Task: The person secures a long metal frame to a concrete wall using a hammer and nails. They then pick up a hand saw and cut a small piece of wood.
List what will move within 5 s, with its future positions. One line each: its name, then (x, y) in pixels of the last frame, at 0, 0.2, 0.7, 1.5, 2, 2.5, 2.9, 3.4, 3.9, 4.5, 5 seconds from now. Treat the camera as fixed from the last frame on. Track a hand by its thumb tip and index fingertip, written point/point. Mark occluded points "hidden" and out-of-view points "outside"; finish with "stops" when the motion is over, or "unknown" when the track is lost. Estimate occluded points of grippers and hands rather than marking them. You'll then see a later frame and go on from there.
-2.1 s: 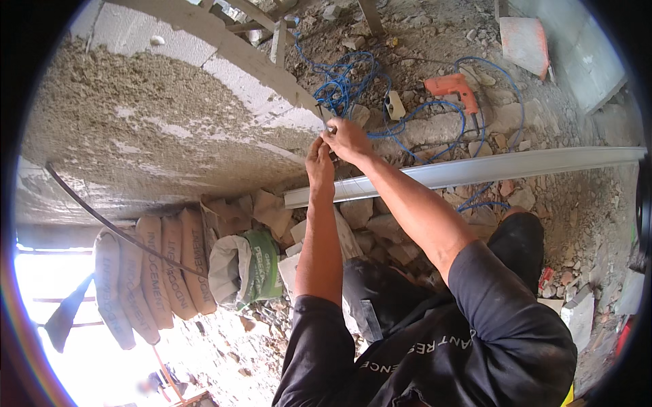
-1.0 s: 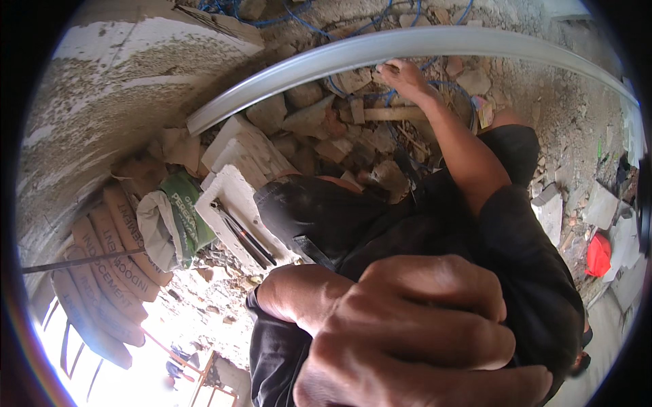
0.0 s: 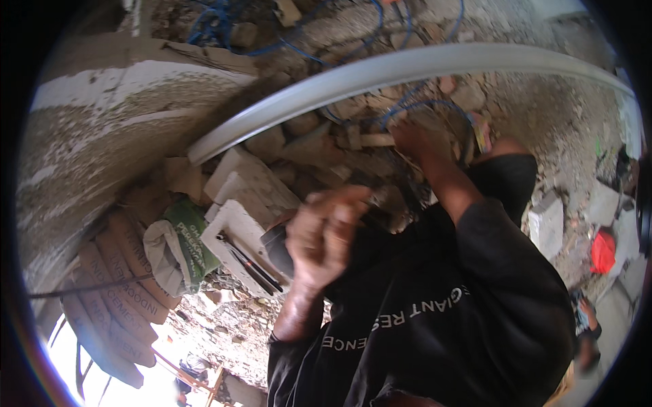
wooden-handled hammer: (379, 139) (382, 139) (520, 194) (528, 333) (549, 299) (559, 284) (563, 289) hidden hidden hidden hidden
left hand: (342, 212)/(348, 195) (293, 198)/(296, 186) (335, 261)/(337, 257) (400, 281)/(392, 280) (403, 203)/(393, 209) (401, 208)/(394, 212) (490, 250)/(485, 246) unknown
right hand: (396, 145)/(394, 129) (399, 147)/(397, 132) (503, 214)/(512, 196) (514, 352)/(522, 338) (545, 325)/(551, 317) (553, 313)/(559, 305) (545, 308)/(548, 299) (597, 305)/(595, 292) unknown

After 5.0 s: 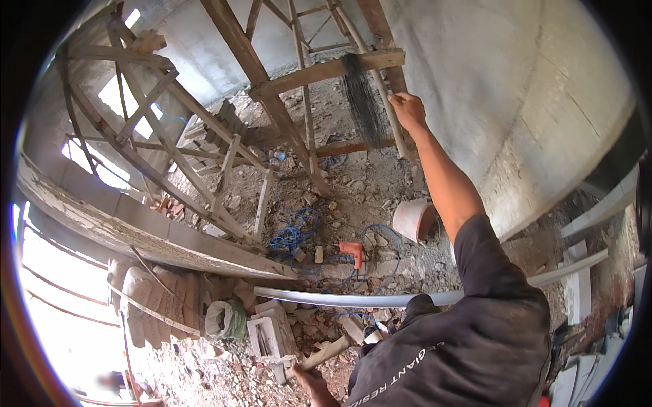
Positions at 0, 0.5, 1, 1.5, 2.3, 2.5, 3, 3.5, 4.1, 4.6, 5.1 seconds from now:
wooden-handled hammer: (316, 358) (348, 377) (348, 366) (356, 363) (362, 366) (358, 364) (342, 352) (356, 330) (447, 308) (520, 308) (560, 305)
thin tie wire strand: hidden hidden hidden hidden (370, 43) (368, 43) outside (551, 187) (611, 333) (585, 352) hidden
left hand: (297, 366)/(302, 363) (325, 373)/(333, 373) (333, 373)/(343, 373) (339, 376)/(350, 375) (345, 375)/(357, 375) (343, 372)/(354, 374) (326, 351)/(333, 355) (339, 319)/(344, 320) (449, 297)/(440, 293) (515, 320)/(507, 308) (555, 312)/(550, 308)
right hand: (391, 97)/(395, 98) (365, 67)/(369, 70) (366, 66)/(370, 71) (359, 59)/(364, 63) (365, 37)/(371, 42) (366, 33)/(369, 39) outside (575, 201)/(565, 197) unknown

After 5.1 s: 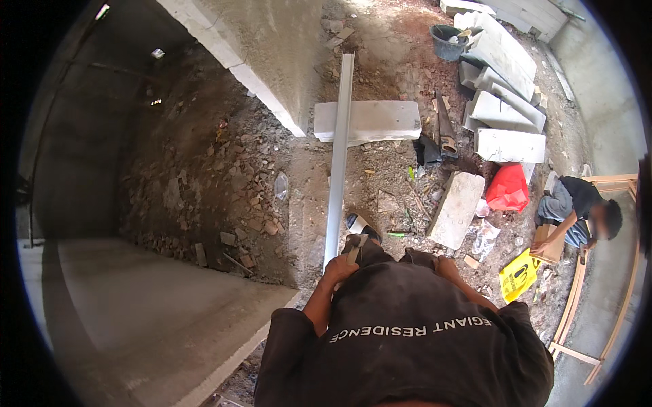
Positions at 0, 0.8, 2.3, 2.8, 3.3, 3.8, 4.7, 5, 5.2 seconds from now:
wooden-handled hammer: (351, 256) (359, 229) (324, 138) stops
thin tie wire strand: hidden hidden hidden (312, 219) (295, 225) (289, 204) (278, 179) (288, 188) (294, 181)
left hand: (358, 265)/(352, 262) (370, 235)/(366, 242) (338, 139)/(335, 138) (276, 245)/(275, 241) (287, 227)/(282, 224) (291, 207)/(286, 201) (291, 200)/(288, 199) (292, 192)/(287, 192) (294, 188)/(290, 187)
right hand: (435, 258)/(439, 261) (412, 140)/(418, 144) (341, 108)/(338, 108) (339, 187)/(336, 188) (287, 200)/(277, 201) (283, 203)/(278, 207) (265, 151)/(262, 158) (292, 176)/(283, 174) (295, 175)/(290, 176)

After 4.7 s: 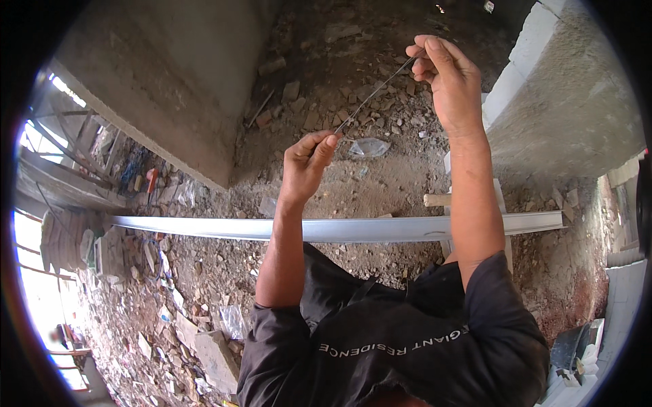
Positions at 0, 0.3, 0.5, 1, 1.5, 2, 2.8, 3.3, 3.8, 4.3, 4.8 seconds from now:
thin tie wire strand: (374, 95) (360, 127) (376, 135) (361, 88) (310, 104) (260, 207) (308, 193) (305, 178) (295, 150) (280, 110) (282, 135)
left hand: (333, 136)/(337, 133) (352, 135)/(351, 128) (360, 138)/(361, 131) (266, 102)/(269, 102) (222, 83)/(231, 90) (234, 122)/(242, 125) (165, 165)/(177, 166) (165, 167)/(176, 168) (199, 143)/(209, 147) (267, 123)/(270, 124) (261, 115)/(273, 114)
right hand: (432, 43)/(414, 48) (387, 116)/(386, 98) (389, 135)/(386, 126) (456, 78)/(448, 73) (394, 114)/(386, 113) (377, 149)/(380, 132) (364, 185)/(359, 179) (386, 159)/(383, 154) (372, 136)/(372, 122) (307, 116)/(296, 106) (304, 155)/(292, 130)

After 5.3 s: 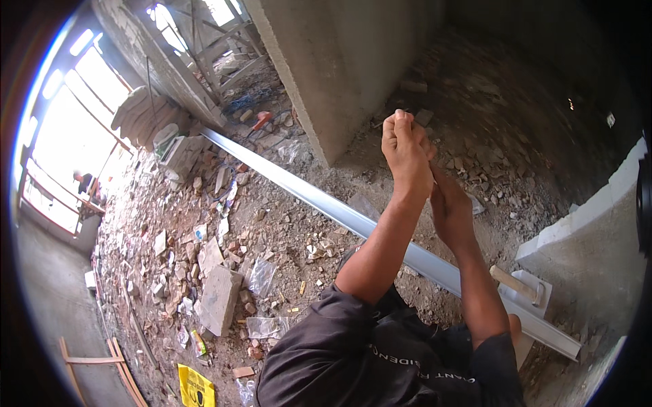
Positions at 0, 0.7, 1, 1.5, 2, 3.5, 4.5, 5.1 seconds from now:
thin tie wire strand: (432, 168) (437, 182) (440, 188) (568, 226) (565, 251) (492, 233) (478, 209) (478, 206)
dark steel nail: (480, 300) (480, 300) (480, 300) (480, 300) (480, 302) (491, 235) stops
left hand: (403, 112)/(416, 120) (431, 140)/(435, 140) (411, 120)/(423, 123) (490, 227)/(492, 229) (473, 301)/(473, 295) (488, 234)/(492, 230) (485, 226)/(483, 234) (485, 228)/(485, 236)
right hand: (437, 184)/(434, 164) (437, 204)/(431, 189) (450, 220)/(449, 210) (573, 242)/(573, 231) (561, 287)/(560, 282) (497, 239)/(497, 237) (491, 242)/(494, 235) (492, 243)/(494, 236)

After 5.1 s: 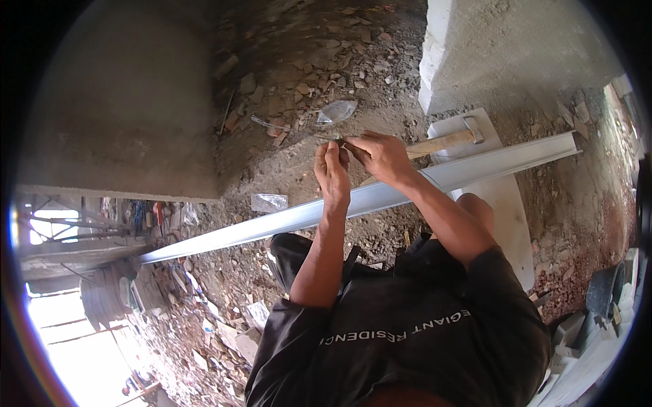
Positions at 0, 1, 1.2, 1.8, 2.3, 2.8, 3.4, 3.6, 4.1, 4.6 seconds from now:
thin tie wire strand: (304, 135) (303, 129) (301, 110) (320, 104) (349, 130) (323, 107) (336, 136) (335, 133) (301, 116) (361, 163)
dark steel nail: (341, 142) (339, 146) (346, 153) (349, 157) (351, 143) (345, 148) (341, 140) (339, 139) (344, 148) (360, 167)
left hand: (332, 144)/(342, 149) (324, 139)/(332, 151) (330, 140)/(331, 157) (339, 156)/(327, 164) (335, 149)/(331, 152) (331, 153)/(325, 156) (339, 146)/(339, 145) (332, 136)/(338, 138) (332, 139)/(343, 143) (354, 159)/(361, 167)
right hand: (353, 150)/(349, 141) (354, 154)/(348, 150) (361, 158)/(360, 157) (356, 155)/(361, 144) (352, 142)/(356, 134) (349, 147)/(355, 140) (347, 140)/(348, 136) (346, 147)/(344, 137) (353, 152)/(352, 138) (373, 169)/(361, 145)

